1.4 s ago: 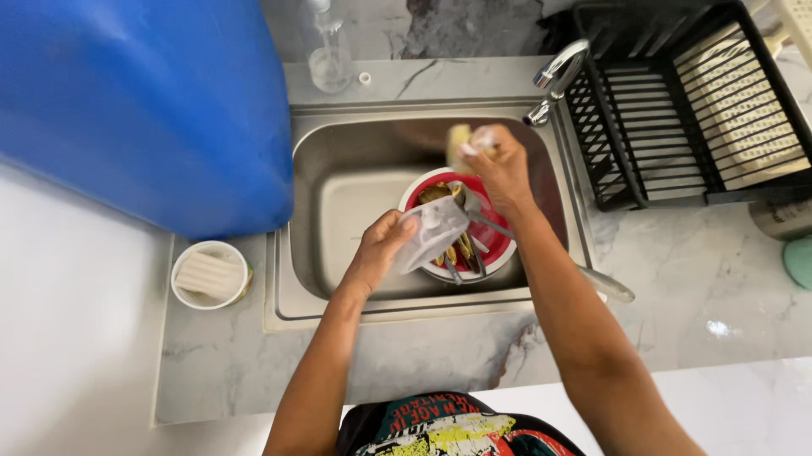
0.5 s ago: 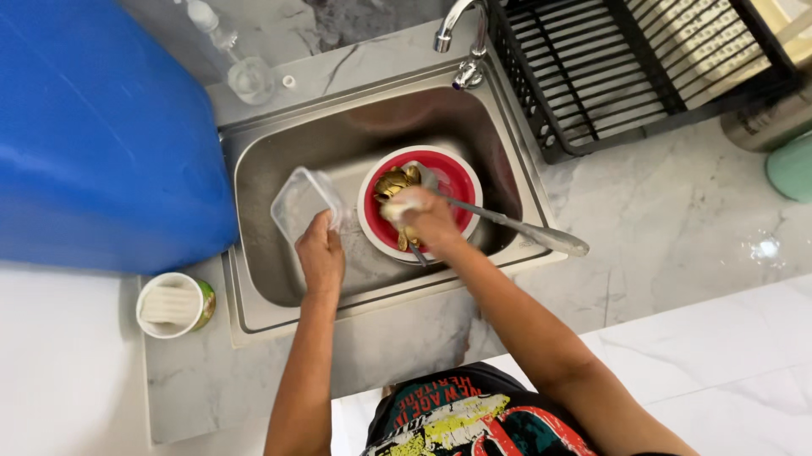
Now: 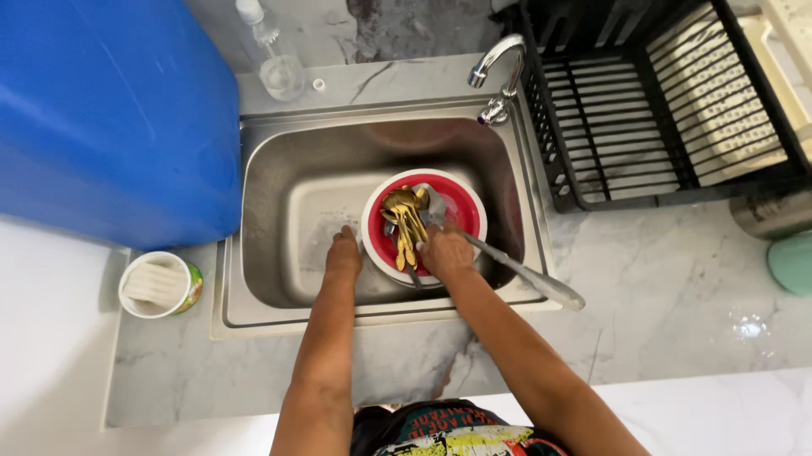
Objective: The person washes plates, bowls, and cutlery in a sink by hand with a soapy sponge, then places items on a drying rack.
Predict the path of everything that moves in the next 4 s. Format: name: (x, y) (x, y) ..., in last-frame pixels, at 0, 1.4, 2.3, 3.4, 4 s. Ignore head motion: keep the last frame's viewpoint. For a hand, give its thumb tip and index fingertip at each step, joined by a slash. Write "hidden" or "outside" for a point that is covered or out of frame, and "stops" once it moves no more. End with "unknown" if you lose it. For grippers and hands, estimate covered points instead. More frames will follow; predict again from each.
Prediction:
yellow soapy sponge: hidden hidden (426, 248) (398, 200) (424, 200)
gold spoon: hidden hidden (397, 206) (384, 234) (328, 249)
left hand: (363, 256)/(348, 227) (351, 286)/(345, 256) (399, 221)/(404, 222) (389, 248)/(400, 259) (351, 251)/(350, 243)
right hand: (419, 249)/(431, 239) (399, 246)/(414, 241) (418, 252)/(413, 248) (391, 215)/(397, 183) (424, 213)/(427, 195)

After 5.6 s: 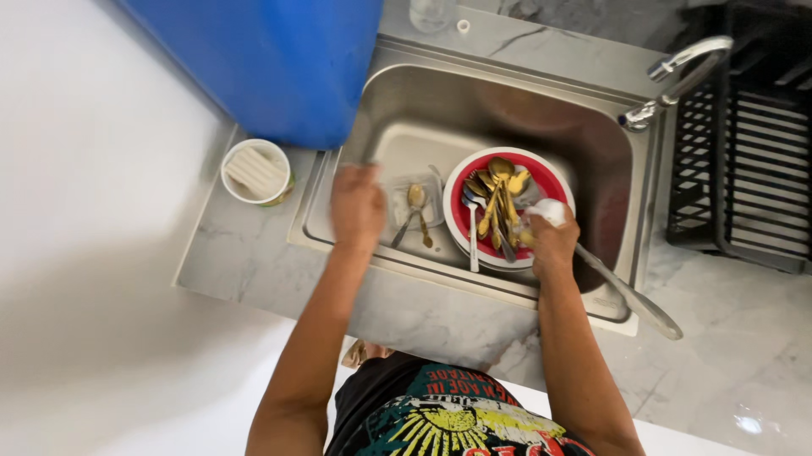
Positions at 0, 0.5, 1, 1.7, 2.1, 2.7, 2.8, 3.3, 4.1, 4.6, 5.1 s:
yellow soapy sponge: (542, 217) (446, 226) (424, 208) (513, 192) (538, 202) (554, 225) (570, 226) (565, 174) (528, 167) (517, 183) (609, 194)
bunch of gold spoons and forks: hidden hidden hidden (499, 194) (514, 193) (540, 214) (543, 202) (522, 219) (464, 190) (463, 195) (510, 192)
left hand: (374, 199)/(367, 175) (289, 208)/(268, 217) (314, 212)/(310, 207) (450, 237)/(459, 230) (527, 201)/(526, 201) (556, 196)/(570, 217) (557, 189)/(565, 208) (558, 245)/(570, 237) (478, 203)/(476, 206) (475, 210)/(474, 205) (510, 214)/(508, 214)
right hand: (532, 213)/(544, 203) (444, 245)/(441, 228) (422, 224)/(424, 204) (507, 204)/(525, 185) (520, 218)/(536, 199) (528, 238)/(543, 217) (540, 237)/(565, 216) (543, 183)/(559, 165) (496, 171)/(535, 152) (466, 187)/(520, 161) (575, 188)/(612, 168)

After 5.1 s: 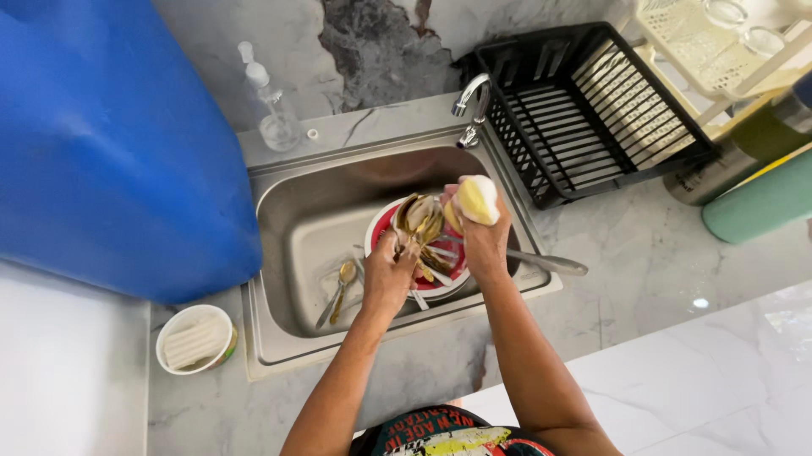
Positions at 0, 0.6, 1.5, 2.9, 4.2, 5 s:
yellow soapy sponge: (475, 201) (408, 238) (501, 232) (482, 242) (412, 228) (431, 243)
bunch of gold spoons and forks: (410, 236) (400, 269) (315, 283) (321, 295) stops
bunch of silver and gold spoons: hidden hidden (405, 278) (405, 277) (386, 267) (399, 265)
left hand: (421, 252)/(419, 253) (435, 269)/(438, 279) (320, 296)/(318, 285) (403, 269)/(395, 278) (390, 291)/(395, 297) (410, 259)/(408, 252)
right hand: (451, 209)/(466, 183) (405, 248)/(401, 217) (486, 233)/(501, 221) (471, 252)/(482, 230) (409, 242)/(423, 213) (435, 266)/(441, 243)

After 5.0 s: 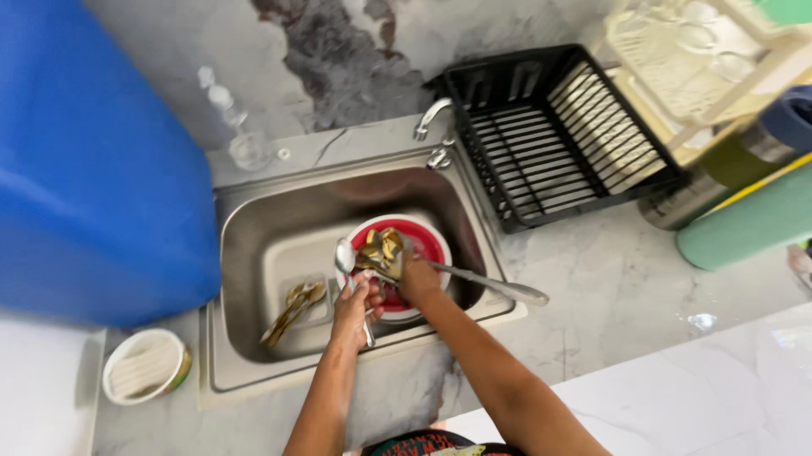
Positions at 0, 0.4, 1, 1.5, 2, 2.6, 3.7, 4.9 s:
yellow soapy sponge: (397, 263) (392, 270) (406, 275) (417, 222) (383, 237) (377, 284) (386, 273) (435, 250)
bunch of silver and gold spoons: (354, 289) (345, 298) (375, 259) (381, 264) (320, 286) (320, 304) (346, 294) (334, 289)
left hand: (370, 281)/(370, 273) (356, 290)/(361, 281) (393, 260)/(396, 260) (396, 286)/(403, 298) (334, 289)/(340, 287) (340, 299)/(342, 302) (363, 290)/(354, 290) (346, 302)/(343, 298)
right hand: (401, 287)/(408, 263) (408, 283)/(403, 259) (401, 297)/(409, 275) (400, 232)/(418, 211) (363, 253)/(384, 228) (392, 301)/(391, 274) (370, 287)/(382, 263) (420, 260)/(434, 243)

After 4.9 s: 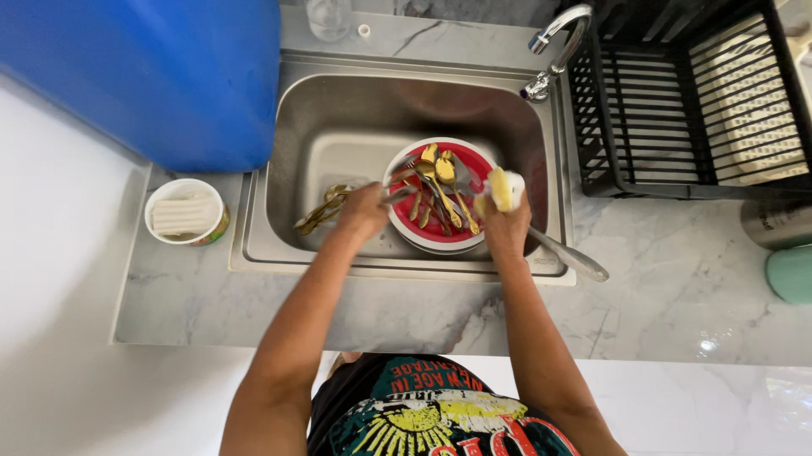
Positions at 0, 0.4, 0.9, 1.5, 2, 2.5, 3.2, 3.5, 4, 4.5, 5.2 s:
yellow soapy sponge: (502, 190) (505, 199) (498, 198) (493, 197) (480, 188) (502, 181) (506, 182) (499, 185) (495, 184) (493, 178) (529, 179)
bunch of silver and gold spoons: (384, 198) (345, 205) (343, 216) stops
gold spoon: hidden hidden (426, 178) (425, 175) (445, 200) (364, 193) (331, 209) stops
bunch of mixed spoons and forks: hidden hidden hidden hidden hidden (436, 195) (435, 191) (438, 193) (433, 182) (435, 171) (455, 201)
left hand: (393, 214)/(390, 209) (346, 216)/(343, 212) (441, 196)/(420, 209) (431, 181)/(422, 169) (449, 223)/(451, 217) (371, 211)/(368, 217) (430, 197)/(418, 196) (447, 194)/(423, 193) (439, 191)/(428, 194) (433, 181)/(434, 187) (447, 215)/(454, 218)
right hand: (483, 196)/(503, 183) (487, 199)/(509, 186) (481, 202)/(503, 184) (479, 201)/(493, 187) (463, 190)/(482, 173) (486, 189)/(503, 179) (491, 181)/(507, 179) (485, 183)/(503, 180) (481, 183)/(499, 180) (482, 174)/(489, 170) (528, 167)/(516, 160)

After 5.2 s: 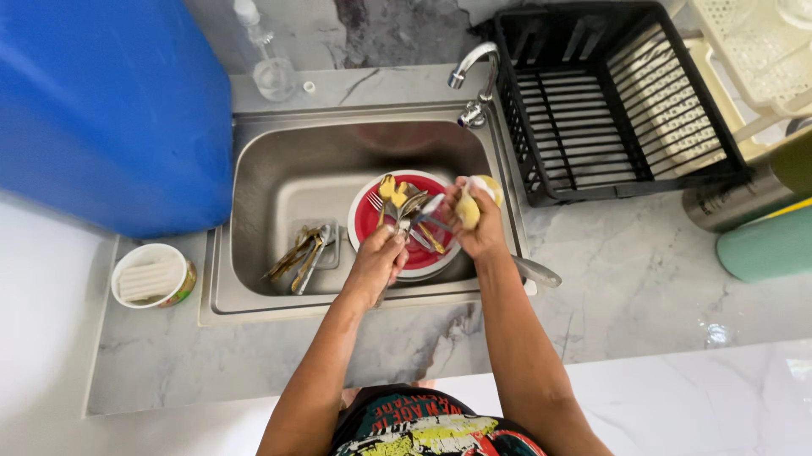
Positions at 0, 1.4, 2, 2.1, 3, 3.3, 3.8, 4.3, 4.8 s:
yellow soapy sponge: (475, 200) (448, 207) (468, 209) (465, 208) (467, 215) (463, 213) (445, 217) (431, 220) (437, 215)
bunch of mixed spoons and forks: (406, 231) (390, 221) (301, 235) (300, 246) (295, 257) stops
gold spoon and fork bunch: hidden hidden (399, 225) (399, 225) (397, 214) (393, 211) (372, 230) (394, 248) (398, 242)
left hand: (402, 245)/(411, 247) (400, 248)/(399, 245) (298, 249)/(298, 238) (293, 254)/(291, 244) (429, 232)/(407, 246) (413, 233)/(405, 240) (374, 251)/(379, 260) (397, 278)/(404, 272) (402, 262)/(402, 267)
right hand: (471, 189)/(461, 184) (432, 216)/(429, 192) (447, 221)/(456, 215) (447, 219)/(445, 218) (439, 225)/(459, 218) (439, 224)/(447, 225) (436, 217)/(449, 215) (411, 226)/(429, 203) (424, 219)/(439, 209)

